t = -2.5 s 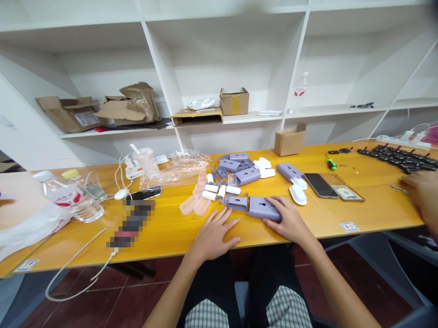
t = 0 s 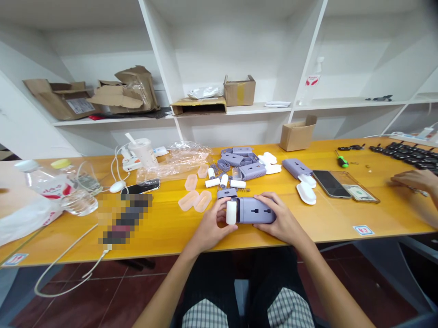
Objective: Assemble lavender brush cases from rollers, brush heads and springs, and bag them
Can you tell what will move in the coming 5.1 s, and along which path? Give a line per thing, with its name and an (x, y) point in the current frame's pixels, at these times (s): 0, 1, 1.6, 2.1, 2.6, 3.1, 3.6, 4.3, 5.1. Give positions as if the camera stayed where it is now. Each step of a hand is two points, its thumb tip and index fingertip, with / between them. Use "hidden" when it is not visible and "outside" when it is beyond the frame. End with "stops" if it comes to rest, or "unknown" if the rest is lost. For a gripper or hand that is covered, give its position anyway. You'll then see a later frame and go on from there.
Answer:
lavender brush case: (256, 210) (259, 221) (259, 217) stops
left hand: (239, 228)/(233, 199) (246, 241)/(236, 206) (236, 222)/(240, 213) (237, 218)/(243, 209) stops
right hand: (258, 222)/(253, 198) (258, 242)/(251, 208) (259, 230)/(254, 204) (260, 231)/(256, 208) (261, 231)/(256, 208) (259, 231)/(254, 206) (260, 228)/(254, 204) (260, 226)/(254, 205) (262, 225)/(255, 207)

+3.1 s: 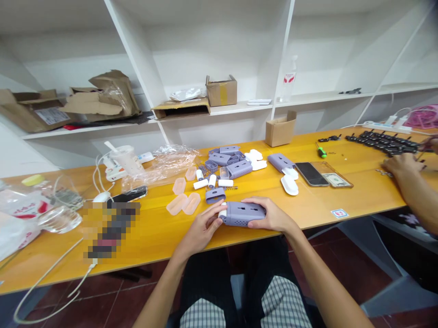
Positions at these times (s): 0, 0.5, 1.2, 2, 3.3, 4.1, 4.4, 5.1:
left hand: (223, 218)/(229, 207) (223, 217)/(228, 208) (222, 218)/(228, 205) (223, 220)/(229, 208) (223, 219)/(227, 207) (223, 220)/(226, 207) (224, 222)/(227, 208) (223, 227)/(226, 213)

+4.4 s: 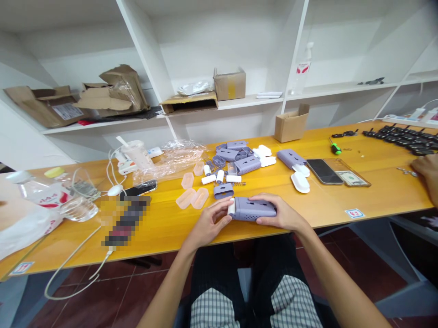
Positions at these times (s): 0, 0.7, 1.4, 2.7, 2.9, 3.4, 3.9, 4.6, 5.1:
left hand: (232, 217)/(236, 203) (231, 222)/(234, 208) (233, 221)/(234, 207) (232, 217)/(236, 203) (230, 218)/(235, 206) (227, 219)/(234, 203) (228, 219)/(231, 197) (232, 213)/(227, 202) (231, 212)/(225, 197)

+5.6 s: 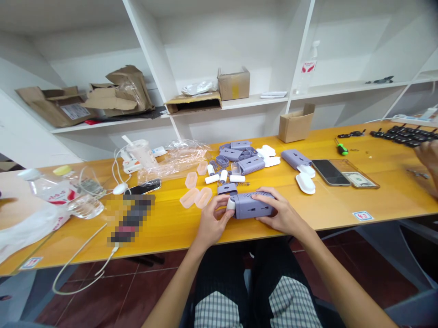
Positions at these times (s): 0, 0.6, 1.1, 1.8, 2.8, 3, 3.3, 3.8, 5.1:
lavender brush case: (254, 205) (257, 210) (260, 213) (263, 215) (262, 215) (260, 211) (257, 210) stops
white roller: (231, 204) (233, 206) (237, 208) stops
left hand: (234, 210)/(230, 199) (235, 214)/(234, 210) (236, 219)/(239, 210) (241, 213)/(245, 205) (240, 217)/(243, 206) (242, 220)/(243, 202) (244, 222)/(244, 206) (245, 221)/(240, 195) (224, 218)/(238, 201)
right hand: (260, 214)/(251, 197) (259, 227)/(252, 196) (262, 226)/(253, 200) (266, 223)/(254, 205) (265, 222)/(254, 204) (261, 218)/(253, 200) (257, 227)/(252, 197) (258, 221)/(253, 194) (259, 221)/(254, 198)

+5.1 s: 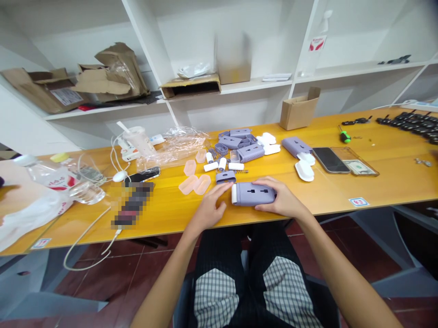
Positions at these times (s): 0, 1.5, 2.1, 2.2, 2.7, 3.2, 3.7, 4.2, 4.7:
translucent pink cap: (202, 185) (202, 185) (213, 190) (218, 196) (229, 197) stops
left hand: (222, 204)/(235, 188) (203, 190)/(201, 182) (207, 197)/(216, 187) (216, 204)/(225, 190) (228, 211)/(232, 192) (231, 207)/(230, 190) (231, 208)/(231, 193) stops

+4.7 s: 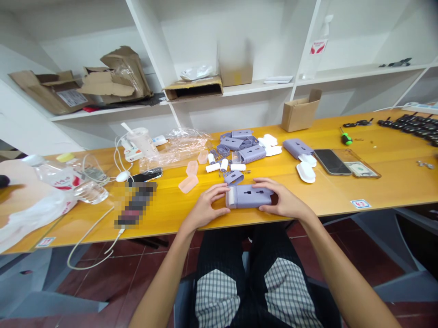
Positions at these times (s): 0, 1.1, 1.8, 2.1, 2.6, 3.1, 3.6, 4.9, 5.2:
lavender brush case: (253, 196) (253, 197) (251, 195) (247, 193) (243, 179) (243, 186) (243, 186) (243, 186) (243, 192)
white roller: (231, 197) (232, 196) (230, 195) (227, 193) (226, 180) (224, 186) (224, 186) hidden hidden
translucent pink cap: (231, 198) (231, 197) (231, 196) (228, 194) (226, 181) (225, 187) (225, 187) (225, 187) (226, 199)
white oval end cap: (306, 172) (306, 172) (306, 172) (306, 172) (306, 172) (306, 172) (306, 172) (303, 171) (278, 178)
left hand: (232, 212)/(233, 194) (229, 204)/(226, 199) (220, 206)/(220, 206) (216, 200)/(221, 198) (223, 204)/(226, 188) (217, 198)/(217, 187) (218, 198)/(216, 186) (221, 201)/(226, 181) (228, 211)/(228, 197)
right hand: (261, 208)/(251, 188) (264, 208)/(258, 182) (261, 207)/(255, 182) (257, 204)/(252, 181) (254, 187)/(249, 168) (262, 195)/(260, 170) (267, 192)/(265, 180) (294, 181)/(297, 178) (283, 182)/(283, 183)

